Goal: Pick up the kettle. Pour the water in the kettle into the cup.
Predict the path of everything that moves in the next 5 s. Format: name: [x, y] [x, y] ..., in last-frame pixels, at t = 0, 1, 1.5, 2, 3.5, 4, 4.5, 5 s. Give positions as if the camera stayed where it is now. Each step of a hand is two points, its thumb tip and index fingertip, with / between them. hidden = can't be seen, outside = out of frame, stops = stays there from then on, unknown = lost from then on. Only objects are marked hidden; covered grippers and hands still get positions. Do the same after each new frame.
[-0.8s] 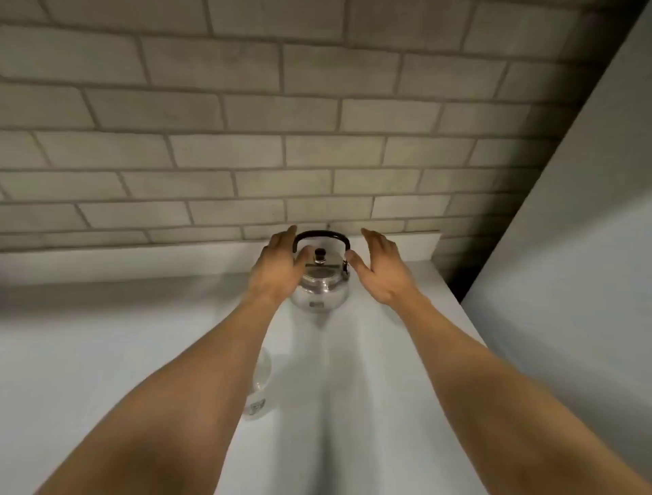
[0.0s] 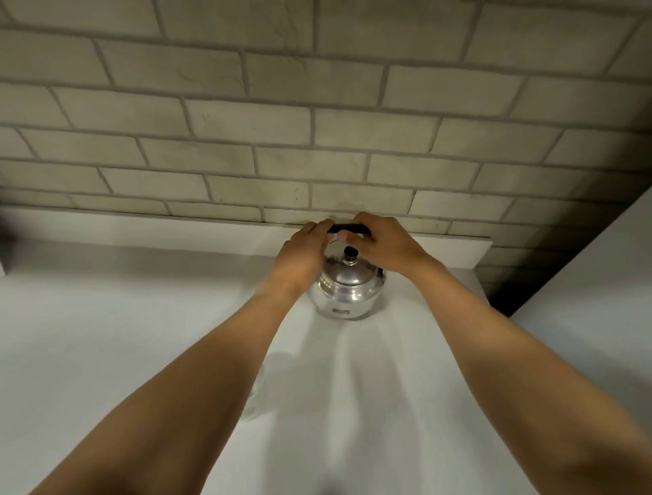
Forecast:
silver kettle with black handle: [347, 281] [353, 418] [345, 402] [351, 392] [353, 378] stops
left hand: [326, 233]/[332, 226] [343, 447]/[337, 390] [321, 416]/[313, 366] [317, 408]/[304, 361] [312, 398]/[293, 352] [311, 393]/[294, 348] [310, 393]/[290, 350] [304, 394]/[288, 353]
right hand: [341, 229]/[350, 239] [319, 353]/[330, 344] [248, 342]/[276, 325] [223, 351]/[258, 332] [211, 343]/[245, 321] [212, 342]/[245, 317] [212, 341]/[242, 317] [205, 342]/[235, 316]

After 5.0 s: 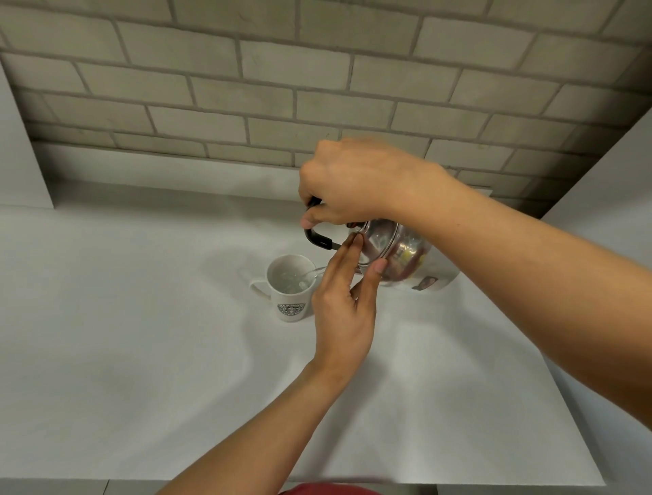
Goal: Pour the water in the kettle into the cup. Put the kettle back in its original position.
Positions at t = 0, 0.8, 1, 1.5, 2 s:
silver kettle with black handle: [403, 248] [391, 268] [386, 271] [397, 281] [381, 241]
left hand: [370, 260]/[355, 235] [373, 276]/[361, 245] [373, 280]/[366, 259] [375, 226]/[382, 199] [365, 192]/[372, 179]
right hand: [298, 219]/[315, 205] [327, 212]/[334, 203] [354, 207]/[357, 202] [391, 219]/[386, 208] [423, 206]/[413, 186]

